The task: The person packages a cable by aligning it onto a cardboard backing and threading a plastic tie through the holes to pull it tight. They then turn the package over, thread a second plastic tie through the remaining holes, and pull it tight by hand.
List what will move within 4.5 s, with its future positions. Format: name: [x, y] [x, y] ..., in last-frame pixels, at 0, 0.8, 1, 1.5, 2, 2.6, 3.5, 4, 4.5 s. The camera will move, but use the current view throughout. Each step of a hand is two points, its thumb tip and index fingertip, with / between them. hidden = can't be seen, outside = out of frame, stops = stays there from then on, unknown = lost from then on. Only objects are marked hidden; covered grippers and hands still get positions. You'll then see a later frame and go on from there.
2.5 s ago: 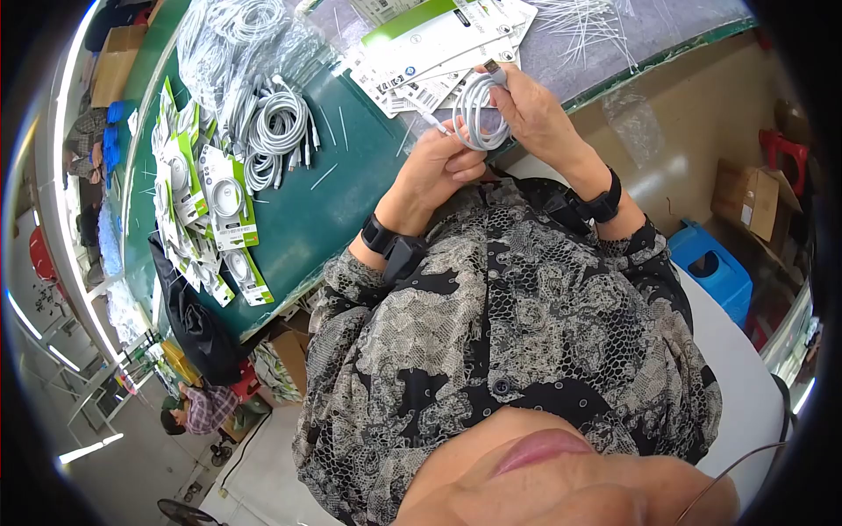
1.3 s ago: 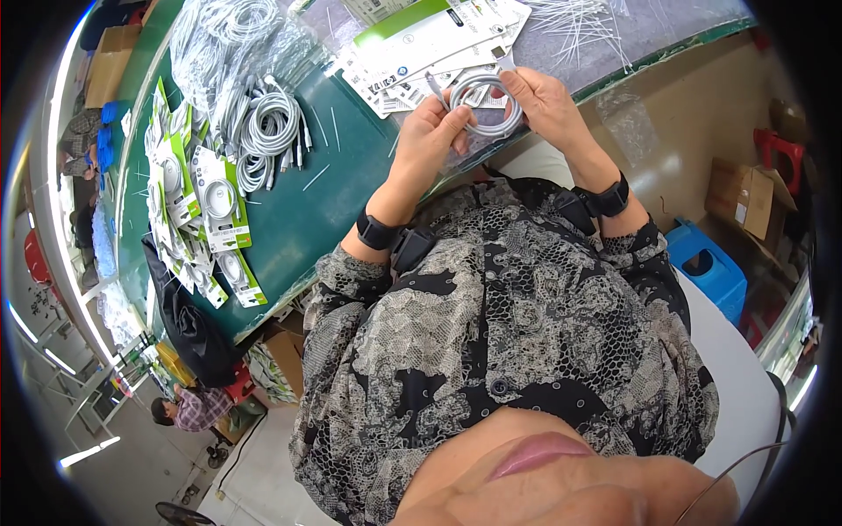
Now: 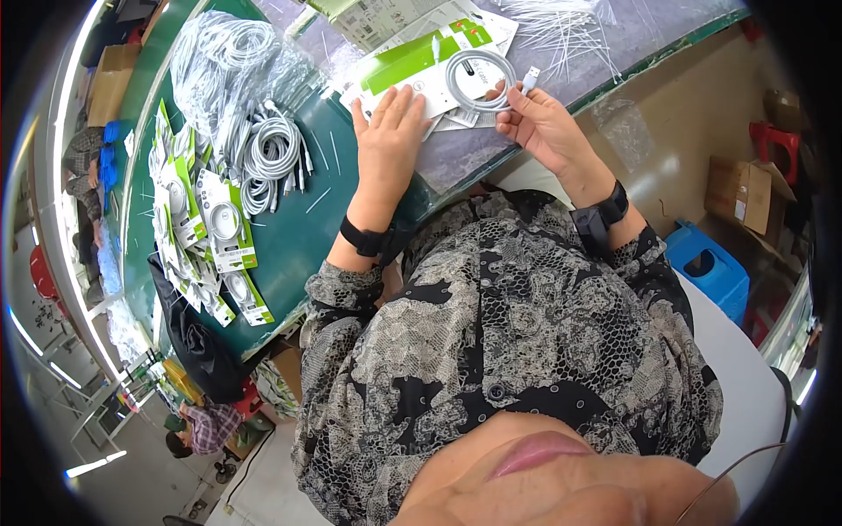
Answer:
coiled white USB cable: [479, 80] [482, 65] [466, 92] [470, 97] [482, 119] [462, 110] [451, 97] stops
green and white cardboard backing: [429, 72] [447, 95] [447, 99] [445, 97] [453, 126] [451, 126] [443, 105] [448, 105] [454, 111]
left hand: [425, 124]/[417, 100] [483, 167]/[484, 147] [452, 122]/[458, 106] [455, 119]/[452, 101] [468, 142]/[462, 115] [464, 148]/[467, 132] [456, 133]/[459, 112] [461, 127]/[468, 106] [464, 134]/[465, 110]
right hand: [513, 88]/[499, 89] [519, 86]/[502, 77] [498, 112]/[485, 100] [501, 134]/[504, 74] [503, 157]/[449, 109] [485, 135]/[448, 100] [496, 127]/[479, 115] [495, 134]/[487, 128] [492, 129]/[481, 117]

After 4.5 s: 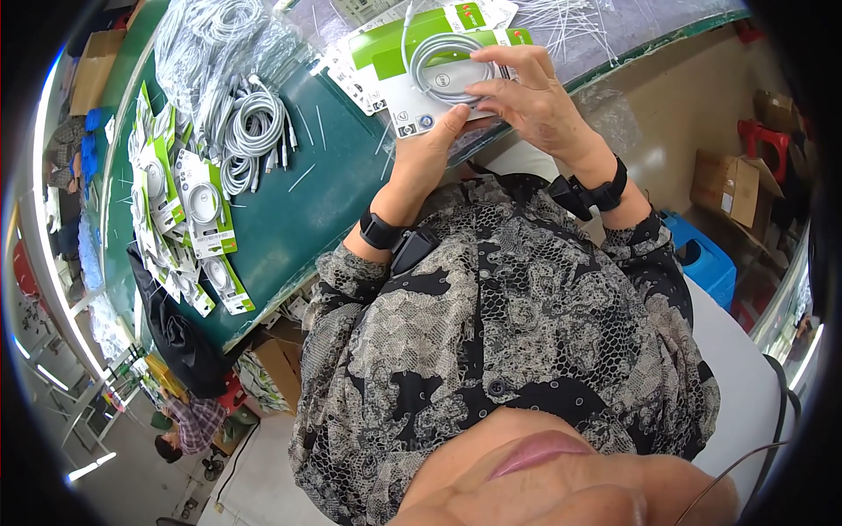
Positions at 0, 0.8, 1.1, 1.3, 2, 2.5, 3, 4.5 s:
coiled white USB cable: [451, 68] [437, 78] [455, 80] [444, 77] [438, 22] [453, 29] [452, 36] [470, 49]
green and white cardboard backing: [455, 76] [453, 89] [468, 90] [457, 86] [466, 36] [464, 42] [469, 46] [471, 50]
white plastic tie: hidden hidden hidden [583, 21] [489, 81] [488, 81] [500, 97] [496, 97]
left hand: [459, 107]/[460, 84] [436, 97]/[434, 83] [448, 95]/[446, 83] [440, 93]/[436, 78] [429, 41]/[449, 50] [442, 43]/[462, 50] [447, 55]/[480, 62] [470, 86]/[468, 75]
right hand: [489, 102]/[478, 89] [537, 63]/[542, 49] [600, 23]/[612, 25] [597, 22]/[607, 25] [512, 93]/[512, 84] [497, 81]/[498, 65] [499, 86]/[496, 73] [503, 92]/[511, 92]

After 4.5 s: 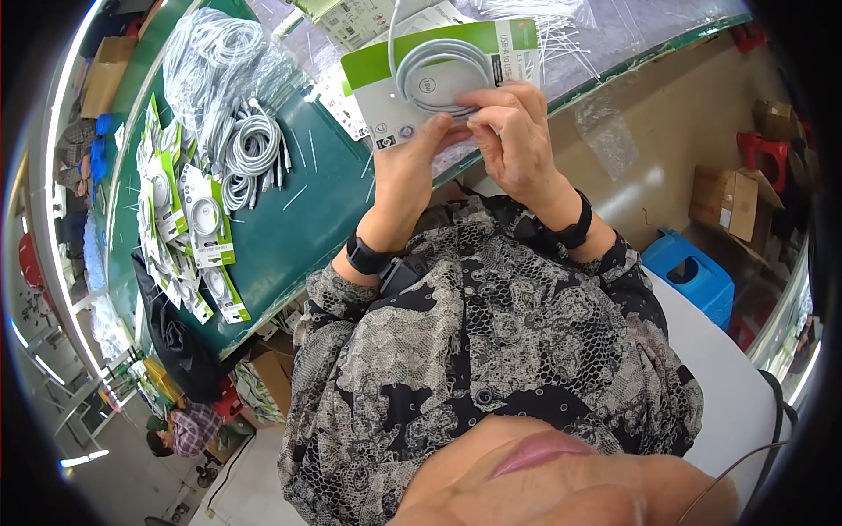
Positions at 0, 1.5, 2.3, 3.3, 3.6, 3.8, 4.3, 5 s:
coiled white USB cable: [443, 78] [617, 220] [606, 241] [490, 89] [467, 80] [459, 86] [448, 94] [449, 94]
green and white cardboard backing: [445, 79] [531, 154] [544, 172] [450, 79] [452, 83] [446, 87] [435, 93] [433, 93]
white plastic tie: [467, 124] hidden hidden hidden [489, 125] [486, 129] [471, 123] [460, 117]
left hand: [444, 113]/[444, 103] [481, 147]/[486, 132] [493, 155]/[500, 152] [452, 113]/[437, 98] [455, 117]/[442, 100] [447, 120]/[436, 102] [442, 125]/[431, 110] [442, 125]/[429, 110]
right hand: [475, 119]/[480, 118] [494, 117]/[475, 97] [523, 133]/[480, 125] [511, 158]/[516, 146] [500, 112]/[504, 108] [495, 113]/[497, 110] [479, 120]/[477, 109] [475, 120]/[474, 112]

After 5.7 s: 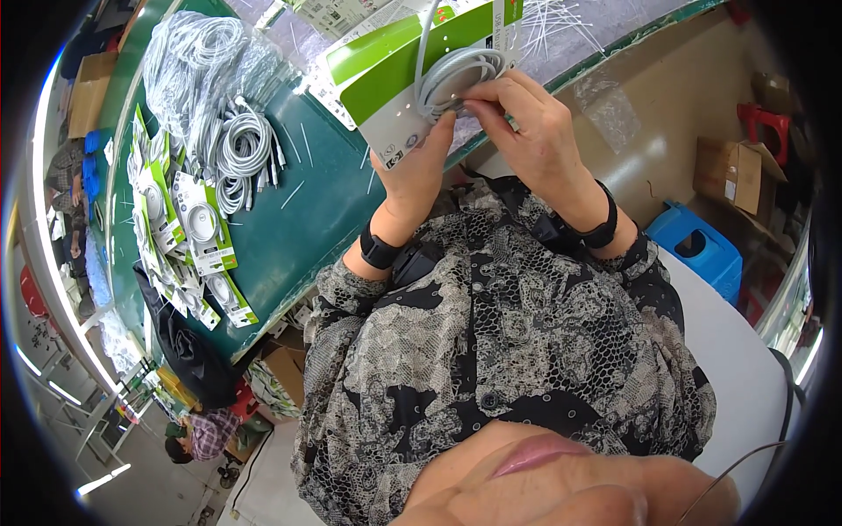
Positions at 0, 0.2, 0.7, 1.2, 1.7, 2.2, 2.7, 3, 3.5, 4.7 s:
coiled white USB cable: [459, 83] [462, 80] [579, 74] [592, 83] [457, 80] [450, 81] [550, 82] [426, 66] [457, 80] [413, 76]
green and white cardboard backing: [428, 76] [429, 73] [503, 116] [507, 124] [411, 76] [408, 78] [494, 122] [406, 70] [450, 82] [405, 82]
white plastic tie: [457, 104] [457, 105] [455, 105] [452, 105] [450, 105] [442, 104] [439, 108] [437, 110] [461, 131] [428, 110]
left hand: [454, 115]/[425, 102] [453, 116]/[426, 102] [462, 129]/[466, 117] [464, 136]/[463, 119] [440, 117]/[417, 90] [432, 112]/[412, 94] [465, 142]/[454, 118] [422, 109]/[415, 91] [438, 121]/[435, 99] [410, 111]/[409, 85]
right hand: [479, 101]/[475, 91] [479, 102]/[474, 91] [481, 132]/[486, 103] [486, 135]/[486, 106] [469, 113]/[471, 97] [461, 107]/[462, 98] [475, 107]/[482, 90] [518, 74]/[525, 58] [462, 119]/[458, 71] [463, 116]/[443, 90]

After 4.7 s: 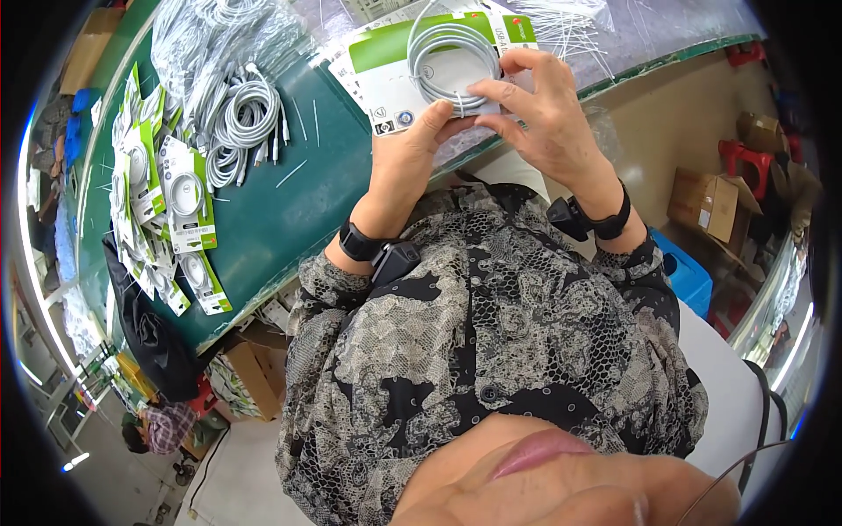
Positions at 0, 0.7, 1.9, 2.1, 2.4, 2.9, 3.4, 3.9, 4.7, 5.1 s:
coiled white USB cable: [454, 68] [422, 64] [428, 50] [450, 62] [467, 106] [469, 83] [494, 82] [499, 88] [490, 86] [478, 89]
green and white cardboard backing: [445, 72] [437, 68] [421, 57] [444, 62] [471, 89] [462, 80] [461, 69] [469, 86] [466, 97] [456, 99]
white plastic tie: [459, 104] [438, 102] [436, 93] [477, 98] hidden hidden hidden hidden hidden hidden
left hand: [444, 101]/[444, 77] [430, 99]/[431, 75] [419, 97]/[430, 92] [439, 114]/[446, 101] [421, 102]/[434, 82] [437, 88]/[447, 89] [457, 97]/[461, 84] [468, 111]/[467, 84] [461, 103]/[470, 88] [449, 105]/[462, 95]
right hand: [493, 115]/[484, 86] [521, 89]/[522, 58] [455, 117]/[446, 104] [516, 68]/[487, 64] [523, 71]/[501, 74] [506, 57]/[512, 45] [505, 119]/[506, 101] [518, 108]/[523, 51] [498, 122]/[497, 93] [485, 123]/[479, 103]

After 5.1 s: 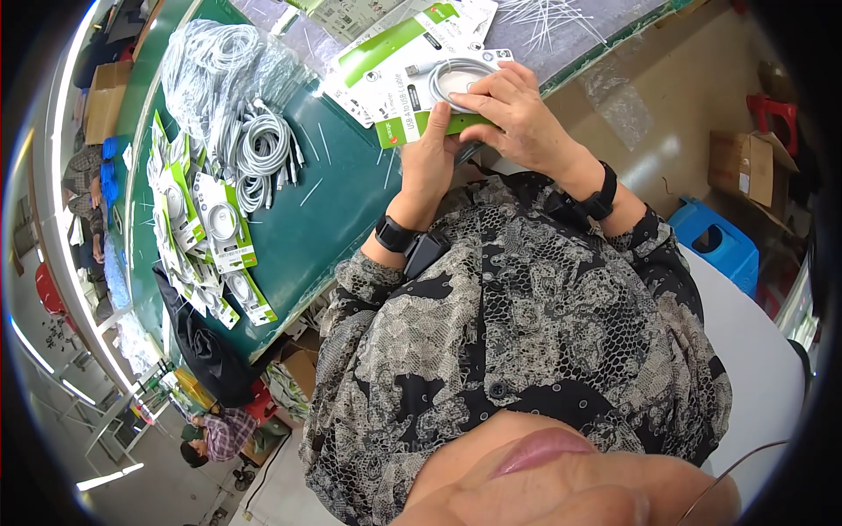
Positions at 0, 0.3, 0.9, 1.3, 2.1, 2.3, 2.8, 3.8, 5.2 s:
coiled white USB cable: [462, 84] [469, 88] [462, 123] [471, 119] [469, 120] [438, 82] [406, 25] [380, 37] [447, 36]
green and white cardboard backing: [442, 99] [448, 102] [446, 127] [452, 124] [448, 124] [428, 91] [411, 35] [395, 41] [422, 49]
white plastic tie: hidden hidden hidden hidden hidden [532, 2] [459, 65] [430, 78] [449, 95]
left hand: [437, 106]/[451, 92] [443, 112]/[451, 98] [430, 138]/[424, 116] [436, 132]/[432, 112] [433, 134]/[433, 112] [403, 99]/[411, 81] [387, 59]/[404, 67] [378, 66]/[390, 77] [430, 80]/[434, 59]
right hand: [476, 117]/[462, 99] [476, 121]/[465, 102] [577, 23]/[585, 21] [570, 20]/[574, 18] outside [543, 3]/outside [494, 67]/[490, 59] [473, 76]/[473, 68] [560, 91]/[565, 70]

